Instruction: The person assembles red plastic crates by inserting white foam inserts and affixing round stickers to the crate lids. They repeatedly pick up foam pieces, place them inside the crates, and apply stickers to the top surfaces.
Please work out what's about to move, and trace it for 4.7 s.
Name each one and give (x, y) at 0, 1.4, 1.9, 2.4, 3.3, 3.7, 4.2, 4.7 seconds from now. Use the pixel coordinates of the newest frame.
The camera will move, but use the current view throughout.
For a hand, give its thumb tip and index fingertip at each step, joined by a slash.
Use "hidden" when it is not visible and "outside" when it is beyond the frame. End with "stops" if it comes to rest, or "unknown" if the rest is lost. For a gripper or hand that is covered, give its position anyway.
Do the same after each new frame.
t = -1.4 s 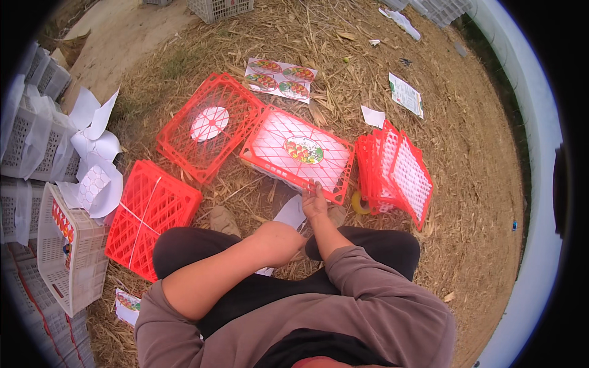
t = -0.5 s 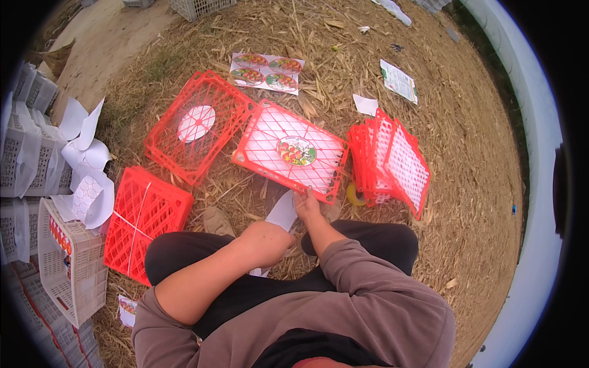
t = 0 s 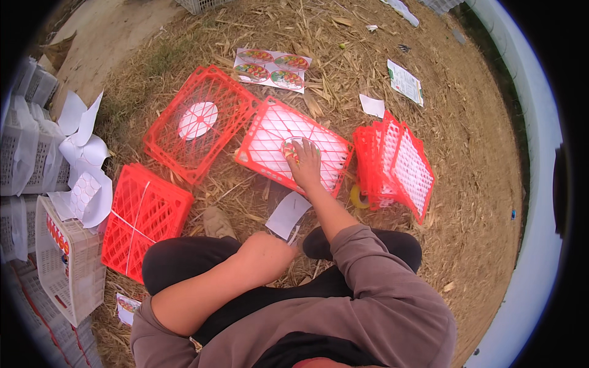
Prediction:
nearly empty white sticker backing sheet: hidden (362, 241) (348, 231) (352, 212) (342, 251) (345, 251) (330, 251) (323, 247)
sheet of red round stickers: hidden (306, 205) (288, 223) (286, 204) (277, 254) (278, 252) (277, 254) (266, 262)
small red round sticker: hidden (334, 177) hidden hidden (320, 207) (326, 196) (318, 206) (327, 194)
left hand: (280, 262)/(284, 257) (316, 211)/(319, 169) (308, 197)/(306, 168) (297, 180)/(286, 159) (311, 222)/(310, 211) (307, 214)/(307, 210) (305, 215)/(304, 214) (299, 225)/(301, 218)
right hand: (288, 158)/(295, 142) (331, 191)/(329, 175) (314, 197)/(318, 168) (331, 178)/(330, 162) (319, 211)/(318, 191) (323, 206)/(326, 195) (316, 214)/(313, 205) (328, 188)/(326, 190)

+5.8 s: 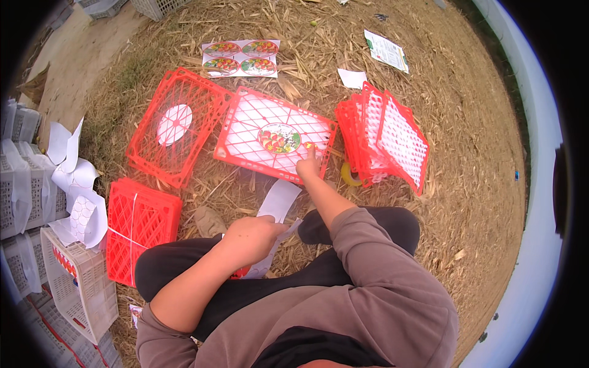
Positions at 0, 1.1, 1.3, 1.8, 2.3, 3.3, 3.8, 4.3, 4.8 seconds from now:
nearly empty white sticker backing sheet: (272, 247) (289, 224) (298, 262) stops
sheet of red round stickers: (240, 271) (240, 249) (245, 229) (285, 184) (291, 201) (288, 206) (287, 208) (237, 217) (237, 220)
small red round sticker: hidden hidden hidden (298, 190) (291, 181) (282, 198) (295, 178) (264, 125) (244, 119)
left hand: (271, 239)/(280, 230) (274, 216)/(255, 217) (260, 201)/(256, 190) (268, 196)/(269, 174) (280, 200)/(281, 195) (277, 205)/(278, 200) (275, 212)/(280, 200) (279, 240)/(286, 232) (271, 246)/(283, 236)
right hand: (300, 163)/(314, 144) (299, 187)/(285, 184) (300, 227)/(289, 212) (302, 179)/(300, 148) (294, 191)/(291, 174) (287, 201)/(282, 193) (298, 175)/(295, 175) (268, 130)/(267, 124) (246, 123)/(247, 117)

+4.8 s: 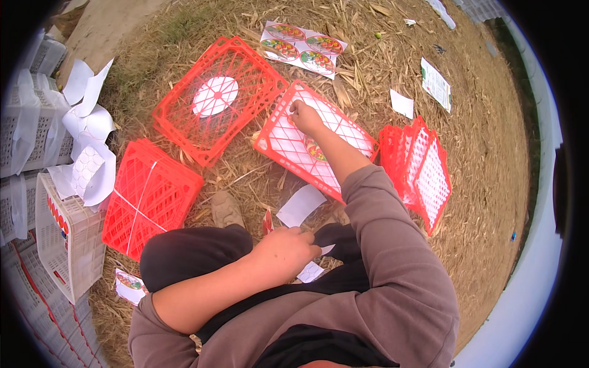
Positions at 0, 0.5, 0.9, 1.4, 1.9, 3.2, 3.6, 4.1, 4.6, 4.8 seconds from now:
red plastic crate lid with oval label: (315, 143) (315, 143) (320, 142) (339, 126) (356, 118) (432, 184) stops
sheet of red round stickers: (269, 224) (270, 223) (279, 218) (321, 243) (313, 203) hidden hidden (265, 211) (255, 230) (258, 229)
white foam net sheet: (315, 143) (315, 143) (315, 143) (331, 128) (342, 126) (432, 184) stops
white foam net sheet: hidden hidden hidden (307, 150) (323, 144) (355, 159) (355, 159) (349, 152) (348, 141) (361, 115)
small red round sticker: (351, 163) (351, 163) (351, 163) (363, 140) hidden hidden hidden hidden hidden hidden
small red round sticker: (291, 112) (295, 120) (295, 120) (313, 102) hidden hidden hidden hidden hidden hidden
left hand: (298, 259)/(313, 252) (299, 259)/(313, 250) (306, 258)/(313, 253) (310, 249)/(321, 238) (303, 213)/(326, 179) (314, 195)/(327, 175) (313, 206)/(326, 188) (306, 239)/(324, 227) (299, 254)/(325, 239) (302, 255)/(325, 243)
right hand: (291, 117)/(293, 111) (308, 121)/(315, 116) (318, 188)/(322, 175) (351, 167)/(352, 150) (379, 174)/(374, 159) (422, 194)/(419, 190) (423, 190)/(418, 192) (340, 183)/(349, 172) (325, 156)/(332, 146) (340, 149)/(342, 139)

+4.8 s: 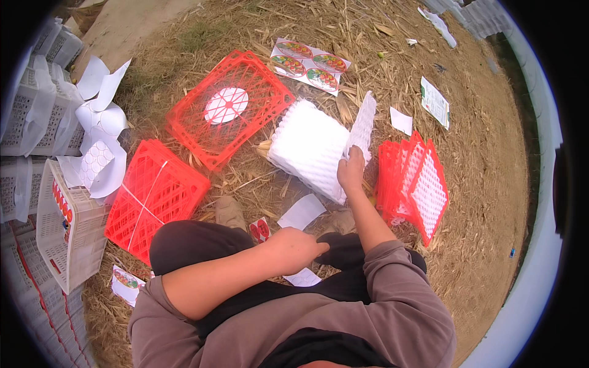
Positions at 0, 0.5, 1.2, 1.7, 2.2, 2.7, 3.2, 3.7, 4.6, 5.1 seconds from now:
red plastic crate lid with oval label: (226, 106) (226, 106) (225, 105) (222, 90) (334, 106) (325, 148) stops
sheet of red round stickers: (260, 230) (252, 236) (273, 247) (269, 245) (268, 242) (270, 238) (264, 238) (270, 236) (263, 243) (277, 218)
white foam net sheet: (361, 129) (321, 148) stops
left hand: (302, 256)/(323, 246) (300, 260)/(319, 250) (309, 277)/(311, 274) (309, 274)/(315, 271) (307, 272)/(319, 267) (304, 269)/(317, 265) (305, 268)/(315, 262) (301, 265)/(315, 259) (297, 275)/(314, 263) (307, 247)/(323, 240)
right hand: (341, 161)/(343, 151) (328, 180)/(327, 174) (244, 156)/(231, 145) (234, 123)/(228, 117) (343, 155)/(341, 151) (327, 185)/(323, 184) (314, 188)/(320, 188) (314, 186)/(311, 174) (298, 157)/(308, 141) (290, 173)/(299, 152)

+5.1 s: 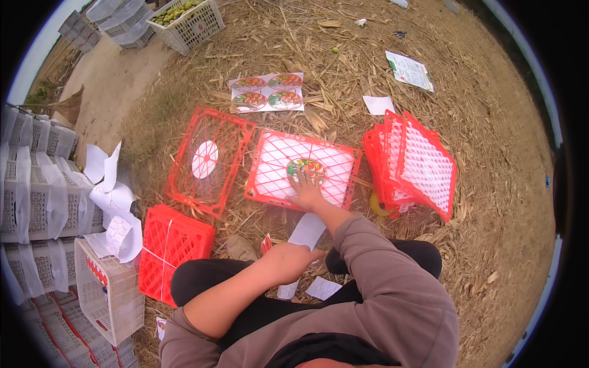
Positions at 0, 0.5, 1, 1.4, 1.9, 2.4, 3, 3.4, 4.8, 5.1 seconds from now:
sheet of red round stickers: (267, 245) (313, 218) (312, 233) (309, 231) (308, 238) (311, 239) (317, 268) (306, 264) (314, 226) (315, 235)
small red round sticker: hidden (336, 213) (334, 215) (325, 225) (317, 229) (323, 220) (286, 154) (273, 161) stops
left hand: (302, 264)/(319, 253) (302, 219)/(292, 177) (308, 241)/(309, 228) (308, 232)/(308, 222) (308, 239)/(310, 226) (307, 245)/(310, 230) (310, 277)/(317, 262) (298, 274)/(306, 258) (308, 228)/(308, 222) (309, 228)/(309, 224)
right hand: (286, 198)/(289, 176) (329, 209)/(319, 196) (331, 205)/(331, 189) (321, 232)/(318, 216) (320, 230)/(314, 222) (327, 219)/(316, 218) (283, 154)/(287, 153) (273, 177)/(274, 163) (319, 223)/(319, 211) (318, 225)/(318, 219)

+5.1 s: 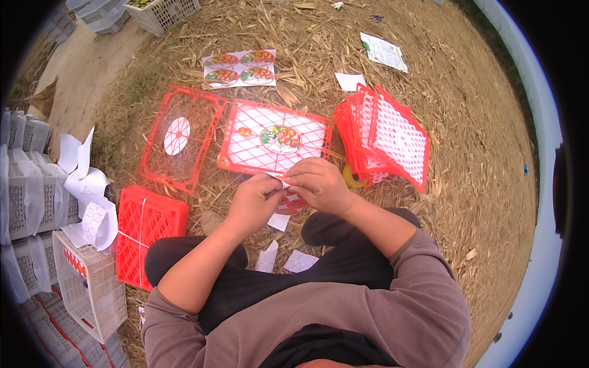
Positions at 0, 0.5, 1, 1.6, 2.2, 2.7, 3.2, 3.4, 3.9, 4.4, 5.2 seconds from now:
red plastic crate lid with oval label: (277, 139) (277, 139) (277, 139) (277, 139) (277, 139) (277, 139) (277, 142) (275, 133) (280, 118) (303, 90) (348, 99)
sheet of red round stickers: (289, 199) (289, 205) (287, 209) (291, 204) (289, 219) (292, 222) (293, 224) (294, 223) (287, 209) (266, 185) (267, 137)
white foam net sheet: (277, 139) (277, 139) (277, 139) (277, 139) (277, 139) (277, 139) (277, 139) (277, 134) (278, 125) (303, 95) (347, 99)
white foam net sheet: hidden hidden hidden hidden hidden hidden hidden (258, 161) (265, 147) (287, 132) (267, 101)
small red round sticker: (284, 182) (286, 184) (283, 185) (291, 174) (316, 140) (308, 151) (311, 150) (314, 140) hidden hidden hidden
left hand: (282, 193)/(282, 189) (282, 196)/(283, 189) (279, 198)/(282, 190) (282, 202)/(286, 192) (278, 228)/(282, 218) (279, 227)/(286, 216) (280, 231)/(288, 220) (282, 231)/(290, 220) (275, 213)/(286, 187) (266, 180)/(267, 170) (253, 139)/(258, 138)
right hand: (291, 189)/(291, 181) (290, 187)/(289, 183) (287, 183)/(286, 181) (295, 171)/(293, 173) (315, 140)/(315, 140) (304, 170)/(308, 154) (287, 182)/(275, 166) (295, 164)/(282, 150) (322, 146)/(309, 130) (355, 143)/(340, 120) (391, 142)/(380, 116)

